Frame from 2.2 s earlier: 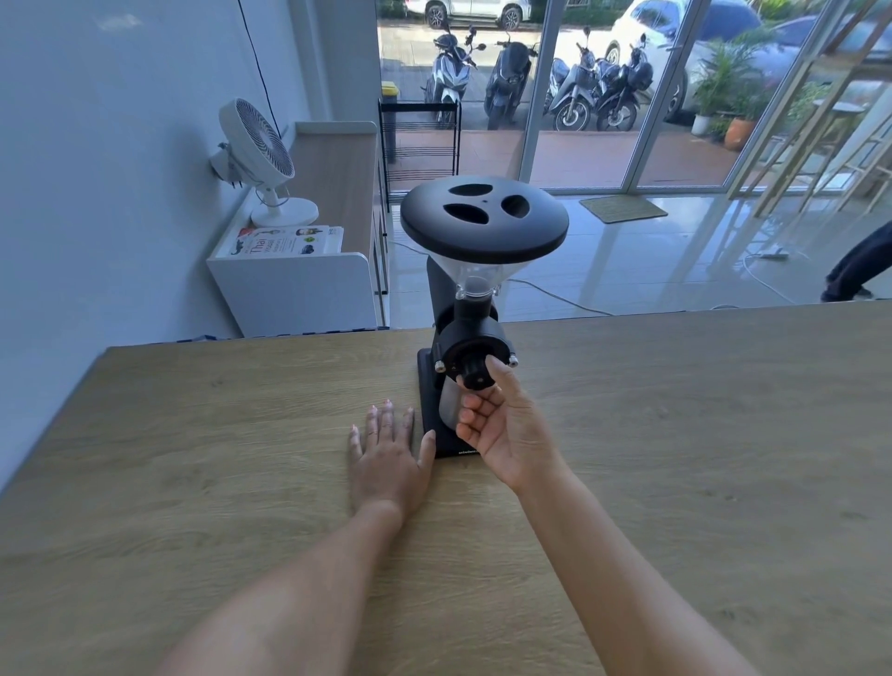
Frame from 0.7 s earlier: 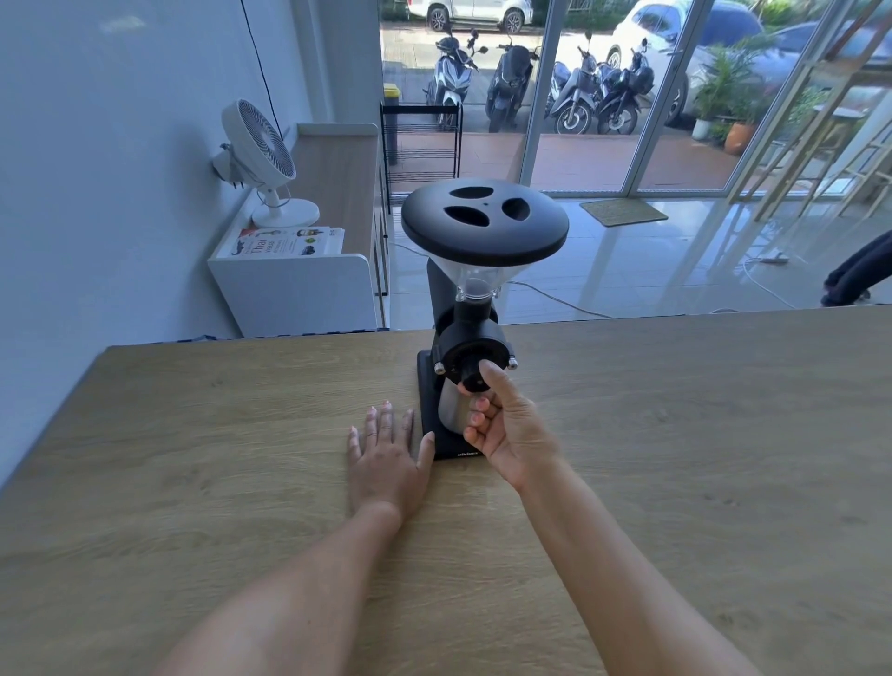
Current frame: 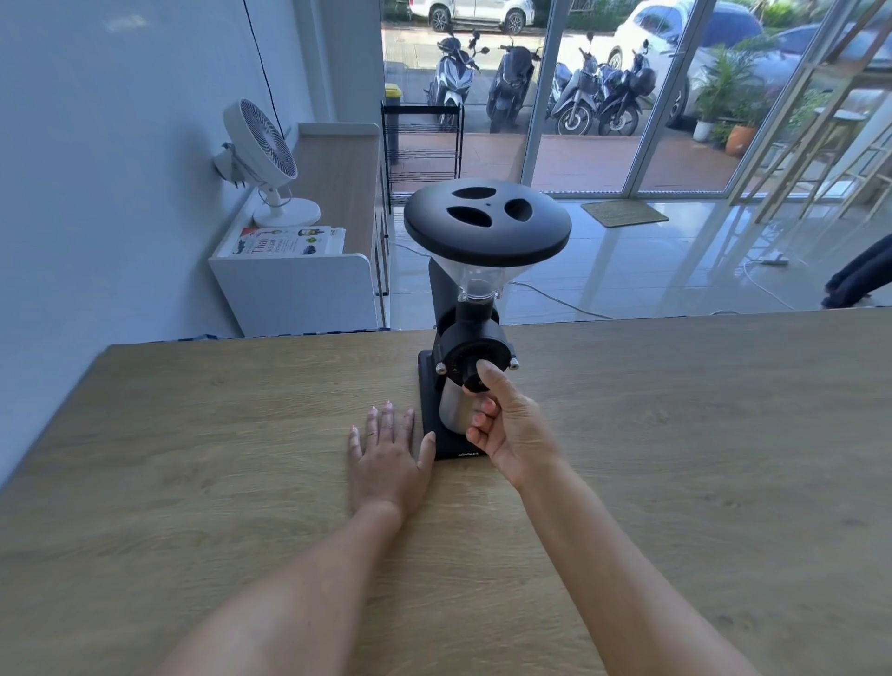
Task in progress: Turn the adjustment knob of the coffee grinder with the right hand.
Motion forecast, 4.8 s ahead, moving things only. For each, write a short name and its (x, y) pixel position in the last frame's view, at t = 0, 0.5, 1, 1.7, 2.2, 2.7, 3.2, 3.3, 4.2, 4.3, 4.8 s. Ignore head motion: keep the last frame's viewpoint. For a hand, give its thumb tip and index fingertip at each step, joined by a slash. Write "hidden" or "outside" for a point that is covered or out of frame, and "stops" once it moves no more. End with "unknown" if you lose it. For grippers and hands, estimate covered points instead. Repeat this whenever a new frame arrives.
right hand: (476, 366)/(464, 385) (475, 366)/(463, 388) (490, 366)/(455, 388) (488, 363)/(457, 385) (487, 362)/(460, 385) (483, 360)/(470, 382) (482, 361)/(473, 381) (481, 361)/(472, 381) (488, 361)/(450, 386) (489, 363)/(446, 384) (490, 361)/(453, 385)

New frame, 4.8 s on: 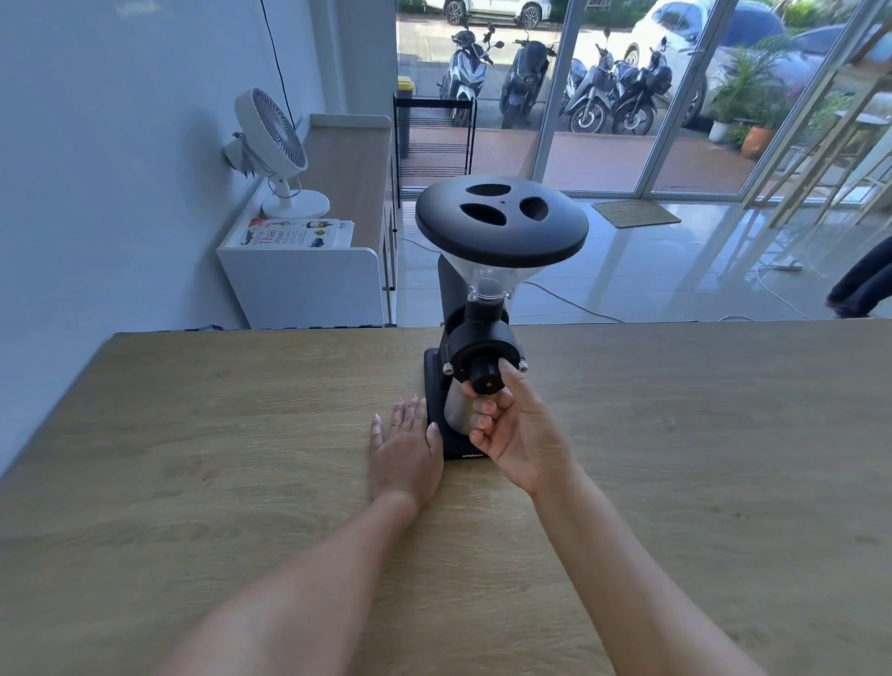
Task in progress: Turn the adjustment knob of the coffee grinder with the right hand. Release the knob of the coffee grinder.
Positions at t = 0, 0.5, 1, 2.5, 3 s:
left hand: (429, 424)/(419, 395) (429, 422)/(418, 394) (429, 423)/(419, 394) (429, 424)/(418, 395) (432, 453)/(416, 420)
right hand: (499, 363)/(460, 386) (497, 363)/(463, 386) (494, 361)/(465, 388) (489, 363)/(470, 391) (504, 429)/(492, 450)

